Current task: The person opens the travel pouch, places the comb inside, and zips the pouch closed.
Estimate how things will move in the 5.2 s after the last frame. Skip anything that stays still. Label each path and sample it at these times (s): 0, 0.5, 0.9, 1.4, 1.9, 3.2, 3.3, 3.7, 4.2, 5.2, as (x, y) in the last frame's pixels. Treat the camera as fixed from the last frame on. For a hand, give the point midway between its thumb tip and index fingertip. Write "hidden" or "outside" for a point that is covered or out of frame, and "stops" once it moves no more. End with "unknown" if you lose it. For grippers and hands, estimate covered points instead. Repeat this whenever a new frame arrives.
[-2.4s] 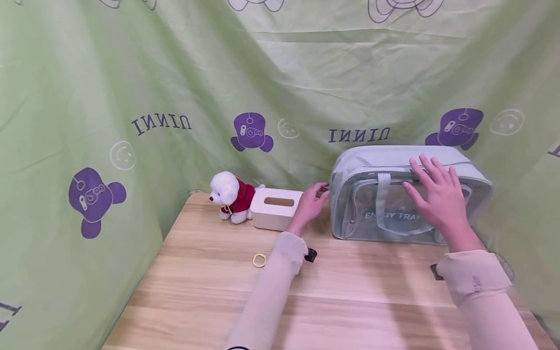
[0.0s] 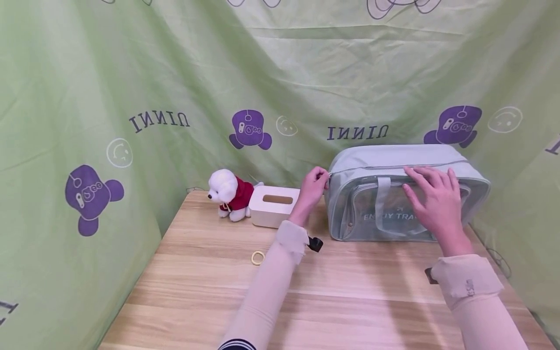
left hand: (330, 176) (336, 172) (343, 169) (347, 165) (349, 163) (337, 186) (336, 186) stops
right hand: (407, 177) (408, 178) (401, 182) (394, 185) (393, 185) (382, 175) (373, 171) (351, 167) (347, 173) (350, 177)

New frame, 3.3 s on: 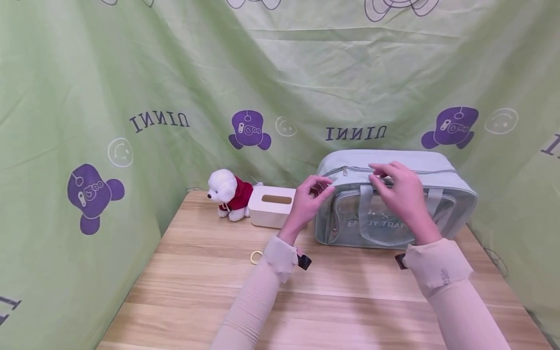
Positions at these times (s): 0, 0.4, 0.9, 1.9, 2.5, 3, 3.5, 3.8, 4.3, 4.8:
right hand: (371, 170) (349, 167) (345, 173) (348, 177) (352, 175) (356, 172) (370, 169) (387, 168) (402, 166) (422, 163)

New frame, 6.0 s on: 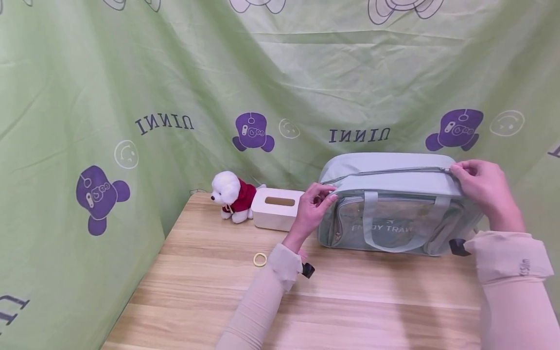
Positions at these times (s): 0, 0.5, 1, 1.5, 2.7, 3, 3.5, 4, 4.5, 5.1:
left hand: (337, 194) (337, 194) (337, 194) (336, 194) (332, 190) (330, 191) (312, 193) (304, 198) (293, 223) (280, 251)
right hand: (457, 167) (461, 168) (464, 168) (475, 171) (475, 177) (476, 177) (475, 178) (474, 177) (471, 173) (448, 170)

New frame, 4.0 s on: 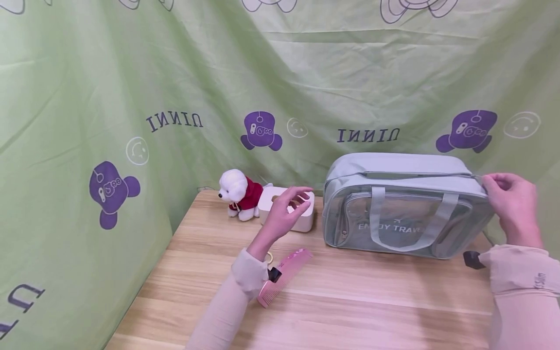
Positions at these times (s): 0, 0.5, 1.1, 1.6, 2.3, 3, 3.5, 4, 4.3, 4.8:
pink comb: (285, 276) (285, 276) (285, 276) (285, 276) (286, 278) (289, 275) (293, 272) (294, 270) (293, 267) (293, 256)
left hand: (312, 197) (300, 222) (286, 250) (281, 262) (285, 274) (283, 281) (283, 277) (286, 271) (284, 266) (283, 255)
right hand: (486, 179) (483, 175) (460, 171) (446, 174) (447, 181) (447, 174) stops

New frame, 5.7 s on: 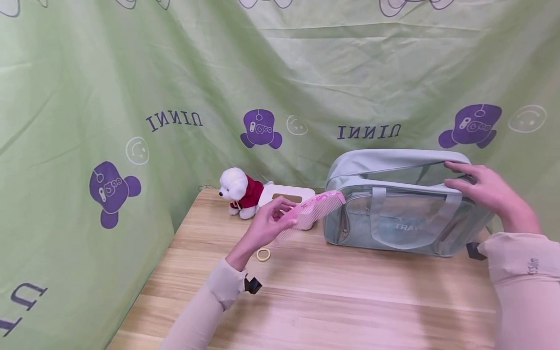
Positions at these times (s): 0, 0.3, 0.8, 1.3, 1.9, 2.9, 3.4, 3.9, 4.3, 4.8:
pink comb: (310, 212) (313, 198) (326, 180) (345, 168) (351, 165) (358, 169) (361, 170) (363, 172) (363, 176) (362, 198)
left hand: (297, 215) (301, 202) (313, 185) (330, 171) (336, 168) (343, 168) (348, 166) (355, 162) (358, 163) (359, 167)

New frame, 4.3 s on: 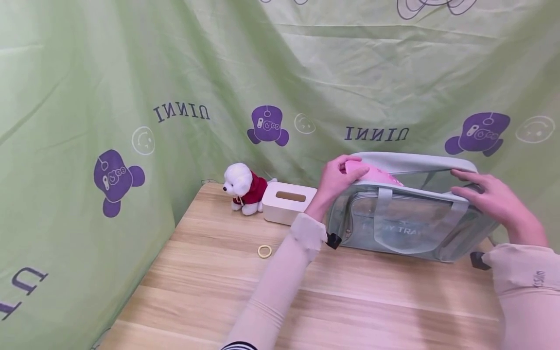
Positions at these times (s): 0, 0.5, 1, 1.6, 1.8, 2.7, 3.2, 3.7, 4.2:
pink comb: (373, 177) (371, 199) (369, 222) stops
left hand: (367, 165) (368, 168) (368, 168) (363, 176) (359, 181) (357, 185) stops

